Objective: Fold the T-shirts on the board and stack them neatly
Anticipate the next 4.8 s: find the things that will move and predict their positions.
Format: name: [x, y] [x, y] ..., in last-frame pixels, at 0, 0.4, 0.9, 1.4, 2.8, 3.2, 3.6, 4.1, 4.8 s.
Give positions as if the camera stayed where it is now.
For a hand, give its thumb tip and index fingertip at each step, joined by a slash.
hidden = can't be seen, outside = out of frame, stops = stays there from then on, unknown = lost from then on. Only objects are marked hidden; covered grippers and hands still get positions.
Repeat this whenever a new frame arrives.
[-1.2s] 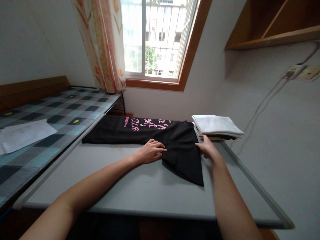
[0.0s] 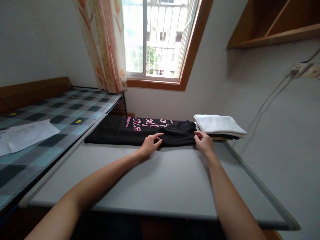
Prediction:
left hand: [161, 141]/[162, 133] [163, 146]/[164, 142] [165, 147]/[163, 136] [165, 146]/[162, 139] [165, 151]/[170, 145] stops
right hand: [194, 135]/[193, 132] [196, 138]/[195, 136] [195, 139]/[195, 139] [181, 133]/[179, 132] [193, 136]/[191, 136] [197, 138]/[195, 137] [198, 140]/[196, 138] [176, 138]/[177, 141] [191, 139]/[191, 142]

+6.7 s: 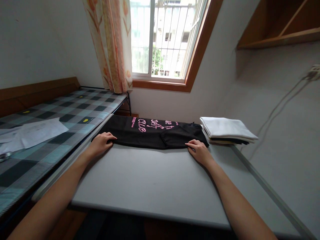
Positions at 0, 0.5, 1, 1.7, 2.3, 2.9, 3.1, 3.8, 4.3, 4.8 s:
black T-shirt with pink lettering: [152, 133] [152, 133] [153, 132] [151, 136] [149, 138] [151, 133] stops
left hand: [113, 142]/[117, 141] [106, 141]/[112, 137] [101, 139]/[106, 135] [90, 147]/[96, 147] [81, 137]/[84, 135] [104, 124]/[105, 119] [102, 123]/[103, 121] [104, 123]/[105, 120] [146, 132]/[147, 129] [145, 131]/[147, 129]
right hand: [188, 147]/[185, 145] [190, 147]/[185, 145] [191, 147]/[186, 145] [194, 155]/[188, 157] [193, 154]/[188, 155] [199, 137]/[199, 135] [199, 139]/[199, 137] [198, 136]/[199, 132] [205, 140]/[204, 141] [203, 141]/[202, 140]

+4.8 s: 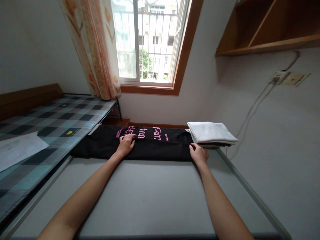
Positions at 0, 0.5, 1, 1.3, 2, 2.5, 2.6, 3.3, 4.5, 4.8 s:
black T-shirt with pink lettering: [141, 143] [141, 144] [141, 143] [141, 143] [141, 143] [141, 144] [141, 144] [141, 144] [134, 155] [135, 155]
left hand: [134, 141]/[137, 138] [131, 141]/[137, 140] [133, 141]/[137, 139] [133, 141]/[138, 139] [106, 145]/[104, 139] [88, 141]/[84, 143] [88, 141]/[86, 143] [88, 138]/[90, 136] unknown
right hand: [191, 146]/[191, 145] [191, 144]/[191, 144] [191, 144]/[190, 143] [190, 144]/[189, 143] [170, 149]/[172, 143] [170, 150]/[172, 143] [171, 150]/[172, 143] [171, 150]/[172, 143] [168, 158]/[169, 151] [157, 152]/[158, 146]

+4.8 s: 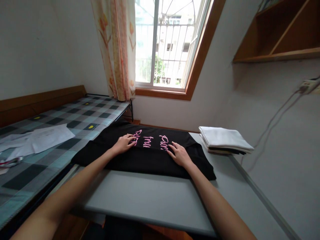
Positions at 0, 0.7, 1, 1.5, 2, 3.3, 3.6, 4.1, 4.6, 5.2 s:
black T-shirt with pink lettering: [146, 151] [147, 151] [147, 151] [146, 151] [146, 151] hidden [144, 160] [143, 163] [140, 163] [140, 165]
left hand: [136, 142]/[137, 139] [144, 151]/[144, 143] [144, 152]/[144, 143] [144, 152]/[145, 143] [147, 148]/[146, 141] unknown
right hand: [168, 151]/[169, 146] [174, 154]/[171, 152] [172, 155]/[171, 151] [170, 157]/[170, 150] [169, 149]/[171, 146] unknown

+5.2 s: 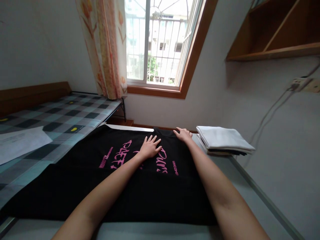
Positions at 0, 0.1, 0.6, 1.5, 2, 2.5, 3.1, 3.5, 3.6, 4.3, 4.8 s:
left hand: [163, 147]/[161, 140] [163, 147]/[161, 139] [163, 147]/[162, 139] [158, 140]/[157, 134] [154, 133]/[151, 127] [145, 125]/[148, 127] [152, 139]/[152, 135] [154, 136]/[154, 133] [154, 136]/[154, 133] [152, 139]/[154, 136] [155, 142]/[156, 136]
right hand: [174, 131]/[177, 128] [173, 129]/[176, 128] [172, 126]/[176, 130] [178, 154]/[175, 152] [168, 143]/[172, 133] [168, 139]/[165, 128] [180, 151]/[180, 148] [183, 149]/[186, 146] [182, 149]/[184, 144] [180, 148]/[181, 144] [185, 144]/[184, 141]

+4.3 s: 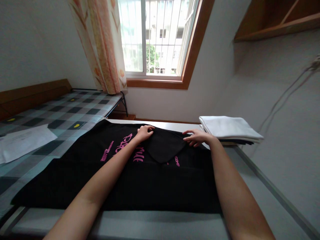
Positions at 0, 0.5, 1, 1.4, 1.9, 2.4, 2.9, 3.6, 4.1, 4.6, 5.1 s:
left hand: [153, 132]/[155, 129] [156, 134]/[157, 128] [160, 135]/[157, 129] [173, 155]/[169, 147] [178, 152]/[172, 149] [167, 139]/[163, 130] [162, 132]/[160, 128] [126, 126]/[125, 123] [100, 126]/[100, 123] [88, 114]/[89, 112] [92, 123]/[93, 121]
right hand: [181, 139]/[182, 136] [187, 136]/[186, 133] [187, 132]/[186, 130] [187, 130]/[186, 129] [189, 129]/[189, 128] [170, 135]/[176, 129] [168, 133]/[175, 126] [170, 134]/[175, 128] [171, 135]/[175, 128] [171, 135]/[175, 129] [185, 131]/[182, 128]

